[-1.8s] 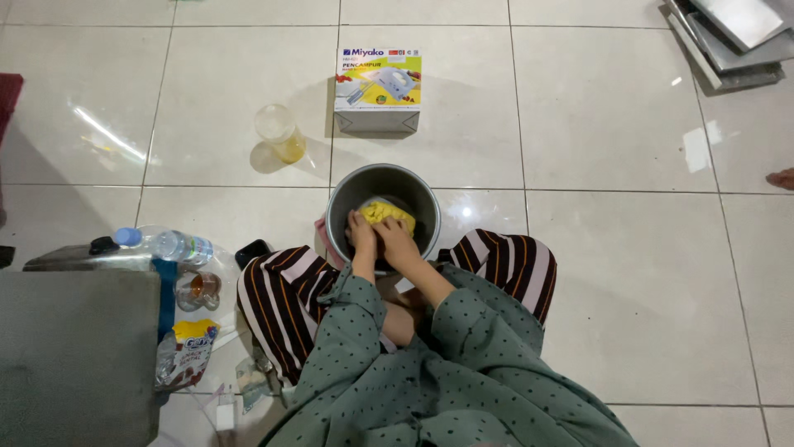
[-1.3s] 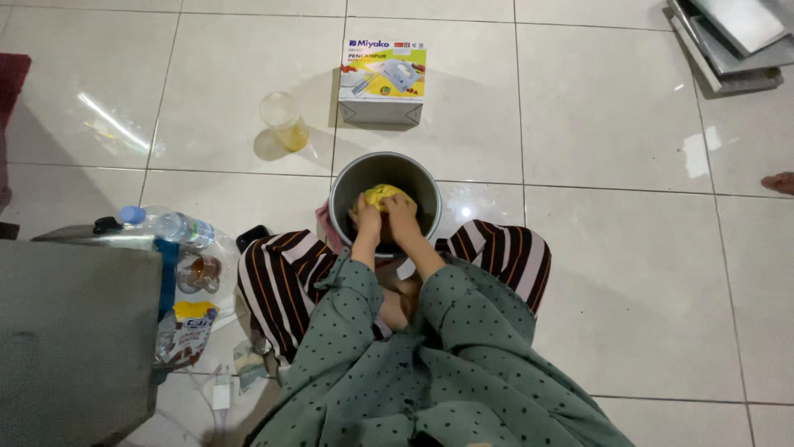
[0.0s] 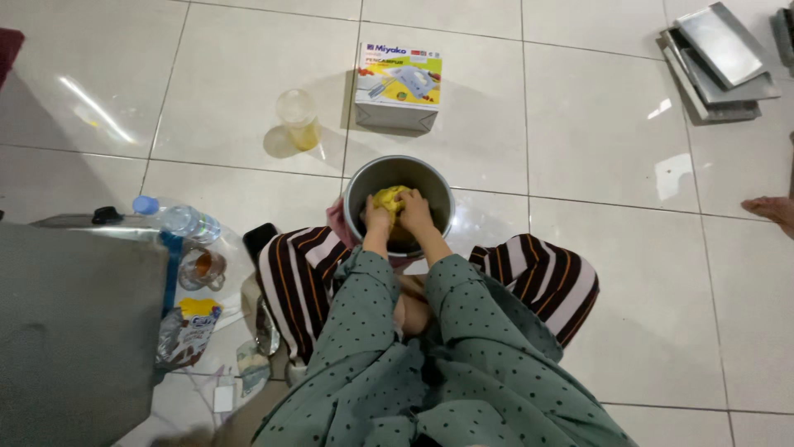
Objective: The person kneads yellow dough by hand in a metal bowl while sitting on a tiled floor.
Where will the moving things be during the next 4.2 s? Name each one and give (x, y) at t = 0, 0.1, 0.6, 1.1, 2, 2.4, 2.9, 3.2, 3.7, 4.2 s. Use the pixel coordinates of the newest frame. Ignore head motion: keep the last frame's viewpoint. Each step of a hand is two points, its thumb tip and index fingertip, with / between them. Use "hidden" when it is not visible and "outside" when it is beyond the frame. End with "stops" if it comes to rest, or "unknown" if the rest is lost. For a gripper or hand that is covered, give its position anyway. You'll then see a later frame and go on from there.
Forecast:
yellow dough: (393, 200) (392, 196) (388, 196) (388, 189) (405, 198) (409, 199) (408, 204) (403, 198) (399, 194) (405, 205)
left hand: (388, 204)/(376, 192) (383, 204)/(371, 191) (382, 207)/(371, 193) (383, 201)/(370, 186) (389, 197)/(385, 193) (380, 198)/(382, 194) (387, 198)/(383, 193) (381, 203)/(383, 195) (400, 190)/(383, 188) (381, 201)/(374, 201)
right hand: (404, 212)/(399, 201) (407, 211)/(401, 199) (400, 213)/(395, 202) (401, 208)/(396, 195) (413, 221)/(410, 208) (408, 219)/(402, 210) (409, 207)/(414, 190) (398, 194)/(412, 188) (405, 182)/(413, 180) (391, 209)/(397, 201)

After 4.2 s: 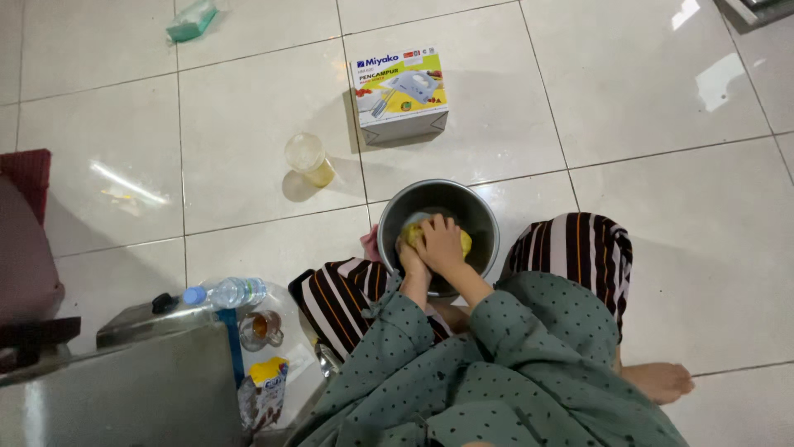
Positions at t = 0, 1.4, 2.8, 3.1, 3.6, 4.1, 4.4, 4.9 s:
yellow dough: (434, 238) (451, 265) (454, 257) (454, 257) (455, 264) (462, 280) (453, 276) (458, 271)
round metal bowl: (438, 237) (438, 237) (440, 249) (451, 248) (457, 264) stops
left hand: (406, 229)/(398, 228) (428, 248)/(415, 242) (387, 249)/(381, 224) (402, 253)/(393, 228) (435, 239)/(429, 230) (431, 237)/(430, 233) (426, 249)/(420, 243) (429, 239)/(423, 235)
right hand: (419, 238)/(424, 228) (430, 232)/(432, 227) (470, 214)/(467, 199) (481, 212)/(477, 195) (438, 250)/(442, 227) (442, 278)/(436, 239) (451, 288)/(446, 258) (446, 277)/(443, 247)

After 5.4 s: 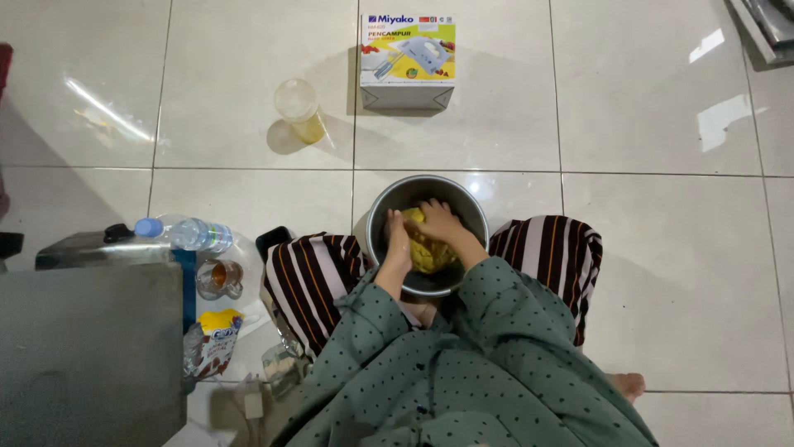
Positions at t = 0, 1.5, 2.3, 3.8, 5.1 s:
yellow dough: (424, 241) (427, 229) (426, 224) (430, 227) (419, 219)
left hand: (399, 212)/(391, 209) (431, 241)/(414, 215) (420, 221)/(405, 205) (423, 232)/(415, 205) (393, 213)/(388, 207)
right hand: (406, 219)/(418, 205) (429, 215)/(422, 210) (436, 207)/(429, 202) (439, 215)/(434, 196) (413, 238)/(418, 223)

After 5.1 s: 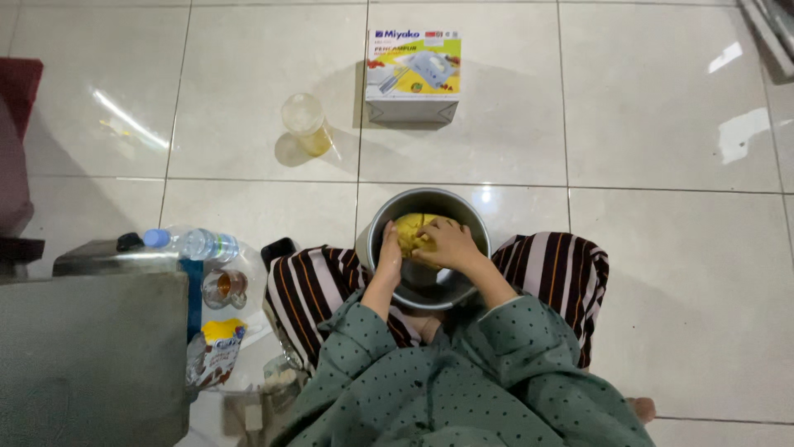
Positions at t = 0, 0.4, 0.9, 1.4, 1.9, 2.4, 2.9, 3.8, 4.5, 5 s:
yellow dough: (418, 235) (430, 248) (427, 246) (424, 231) (427, 237) (433, 230) (431, 225) (419, 255) (430, 262) (437, 247)
left hand: (394, 227)/(390, 221) (390, 227)/(387, 218) (390, 221)/(389, 216) (386, 221)/(394, 213) (434, 245)/(431, 223) (442, 233)/(434, 211) (446, 221)/(435, 206) (389, 226)/(388, 217) (389, 226)/(398, 220) (437, 220)/(431, 216)
right hand: (414, 253)/(420, 238) (406, 254)/(409, 233) (407, 269)/(408, 232) (427, 254)/(443, 219) (451, 225)/(446, 218) (457, 218)/(450, 213) (458, 219)/(453, 213) (409, 239)/(421, 232) (423, 278)/(435, 249) (468, 222)/(454, 219)

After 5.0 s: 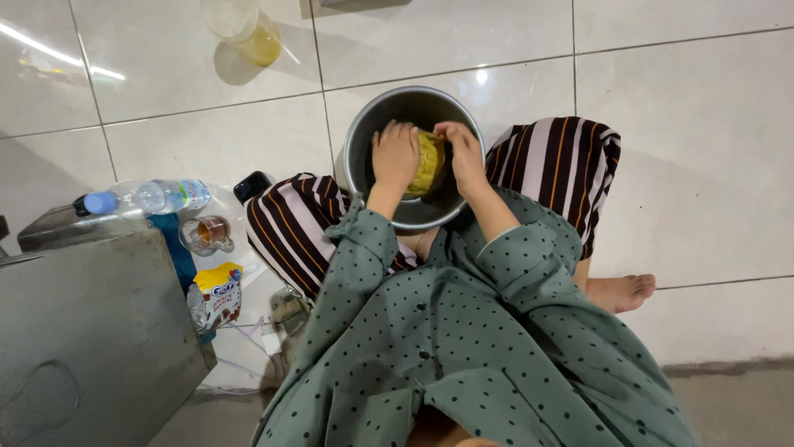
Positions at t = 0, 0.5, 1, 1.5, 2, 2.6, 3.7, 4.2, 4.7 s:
yellow dough: (421, 163) (418, 164) (416, 170) (408, 172) (405, 171) (409, 155) (410, 186) (417, 182) (414, 191)
left hand: (416, 130)/(410, 125) (431, 152)/(419, 133) (428, 168)/(417, 145) (421, 181)/(414, 159) (369, 155)/(365, 149) (372, 153)/(381, 142) (368, 158)/(373, 145) (367, 156)/(372, 144) (368, 161)/(380, 151)
right hand: (452, 129)/(435, 127) (442, 126)/(433, 119) (436, 130)/(427, 126) (418, 157)/(417, 140) (387, 194)/(401, 147) (415, 192)/(412, 162) (408, 165)/(409, 162) (395, 200)/(399, 175) (403, 189)/(415, 173)

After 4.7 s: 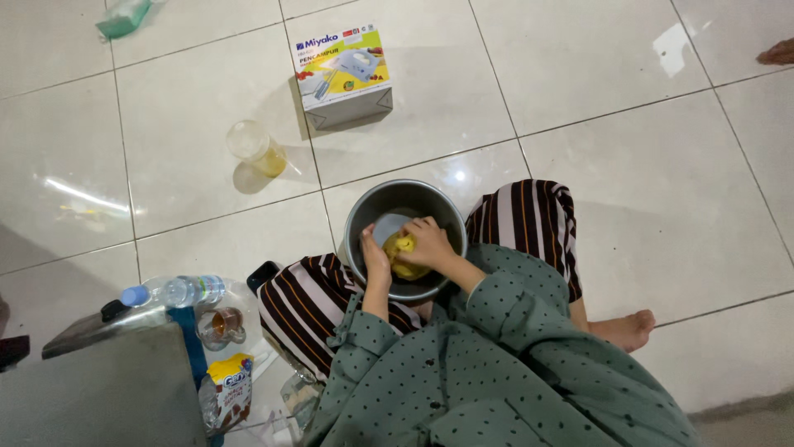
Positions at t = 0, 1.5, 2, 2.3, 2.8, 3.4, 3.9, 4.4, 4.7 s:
yellow dough: (407, 253) (400, 235) (396, 226) (398, 232) (395, 237) (402, 238) (407, 235) stops
left hand: (364, 233)/(373, 225) (363, 224)/(359, 219) (368, 223)/(374, 214) (373, 219)/(379, 215) (375, 220)/(373, 211) (410, 240)/(395, 224) (415, 238)/(398, 222) (407, 223)/(395, 214) (399, 217)/(391, 213)
right hand: (397, 252)/(405, 238) (380, 250)/(387, 217) (397, 253)/(395, 229) (386, 222)/(385, 212) (377, 213)/(379, 213) (417, 206)/(407, 205) (420, 204)/(413, 202) (425, 201)/(416, 199) (416, 205)/(409, 204)

